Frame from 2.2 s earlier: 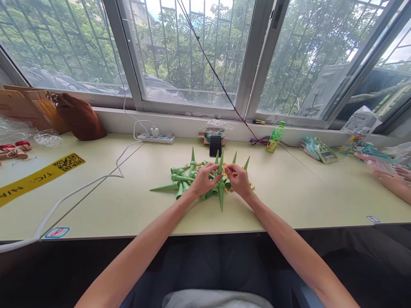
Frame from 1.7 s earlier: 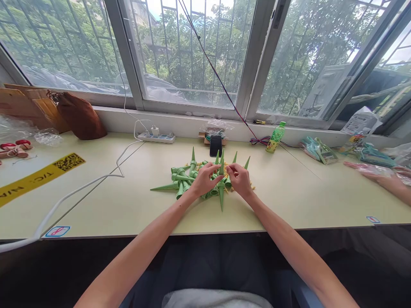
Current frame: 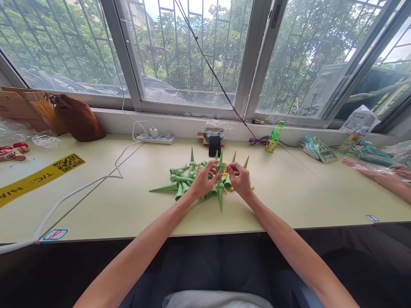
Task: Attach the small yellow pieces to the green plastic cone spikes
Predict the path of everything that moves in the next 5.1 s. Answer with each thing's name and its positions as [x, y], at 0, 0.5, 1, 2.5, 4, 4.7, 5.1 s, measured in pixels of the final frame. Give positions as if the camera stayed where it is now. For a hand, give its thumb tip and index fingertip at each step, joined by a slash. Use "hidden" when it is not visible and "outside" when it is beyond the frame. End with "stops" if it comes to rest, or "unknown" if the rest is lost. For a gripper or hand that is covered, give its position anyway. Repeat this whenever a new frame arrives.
left hand: [223, 175]/[221, 163] [221, 174]/[222, 161] [222, 173]/[221, 162] [219, 170]/[223, 167] [223, 176]/[224, 164] [223, 176]/[225, 166] [220, 175]/[227, 171]

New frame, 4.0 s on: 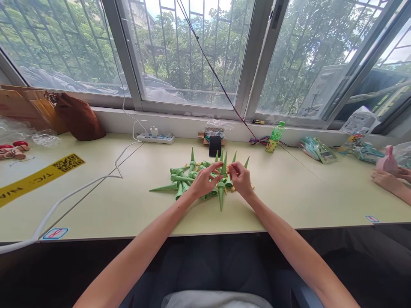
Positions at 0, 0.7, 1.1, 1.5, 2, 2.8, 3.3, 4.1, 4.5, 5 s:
left hand: [224, 176]/[225, 164] [223, 176]/[226, 166] [221, 175]/[228, 171] [220, 169]/[220, 174] [225, 175]/[222, 175] [224, 174]/[226, 169] stops

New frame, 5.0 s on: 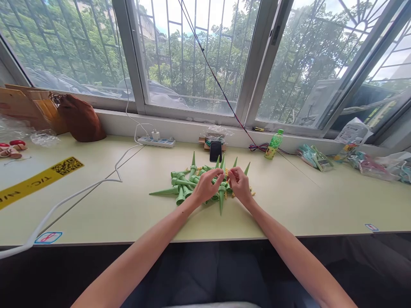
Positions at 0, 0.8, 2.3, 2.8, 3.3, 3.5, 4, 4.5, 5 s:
green plastic cone spike: [224, 169] [228, 170] [223, 174] [225, 151] [223, 164] [223, 164] [224, 162] [224, 164] [228, 166]
small yellow piece: [227, 172] [228, 176] [224, 172] [226, 153] [224, 165] [225, 165] [224, 165] [226, 167] [230, 170]
left hand: [224, 176]/[225, 176] [224, 178]/[228, 172] [222, 174]/[222, 181] [226, 151]/[227, 152] [226, 162]/[224, 166] [226, 163]/[224, 166] [226, 165]/[225, 164] [228, 168]/[224, 166] [232, 170]/[227, 170]
right hand: [229, 172]/[230, 175] [230, 171]/[230, 177] [227, 174]/[227, 172] [229, 153]/[228, 151] [228, 166]/[226, 163] [227, 166]/[226, 163] [228, 166]/[227, 163] [230, 165]/[229, 166] [234, 162]/[234, 171]

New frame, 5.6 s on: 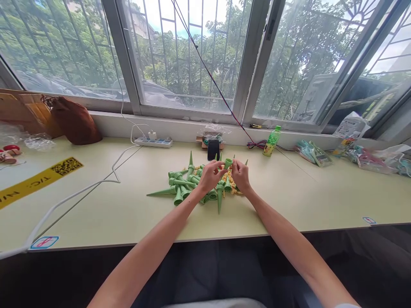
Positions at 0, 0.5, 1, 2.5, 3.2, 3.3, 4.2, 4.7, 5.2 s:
left hand: [228, 169]/[226, 166] [221, 159]/[223, 175] [221, 157]/[225, 177] [227, 163]/[225, 177] [230, 168]/[227, 174] [230, 169]/[226, 174] [230, 172]/[227, 172] [228, 173]/[227, 172] [226, 173]/[230, 166]

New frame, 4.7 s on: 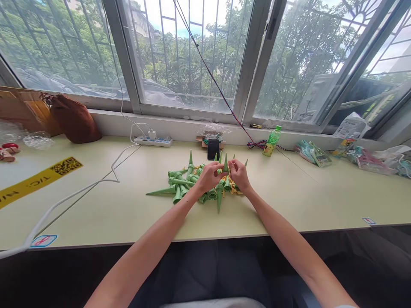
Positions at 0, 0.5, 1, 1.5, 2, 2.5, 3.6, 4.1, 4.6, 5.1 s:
green plastic cone spike: [226, 165] [227, 169] [229, 169] [227, 167] [229, 172] [229, 173] [226, 168] stops
left hand: [228, 173]/[227, 172] [225, 172]/[229, 166] [224, 171]/[229, 167] [222, 163]/[221, 167] [226, 166]/[219, 181] [227, 166]/[218, 178] [229, 170]/[223, 174] [229, 171]/[224, 172] [230, 171]/[226, 169] [229, 171]/[228, 167]

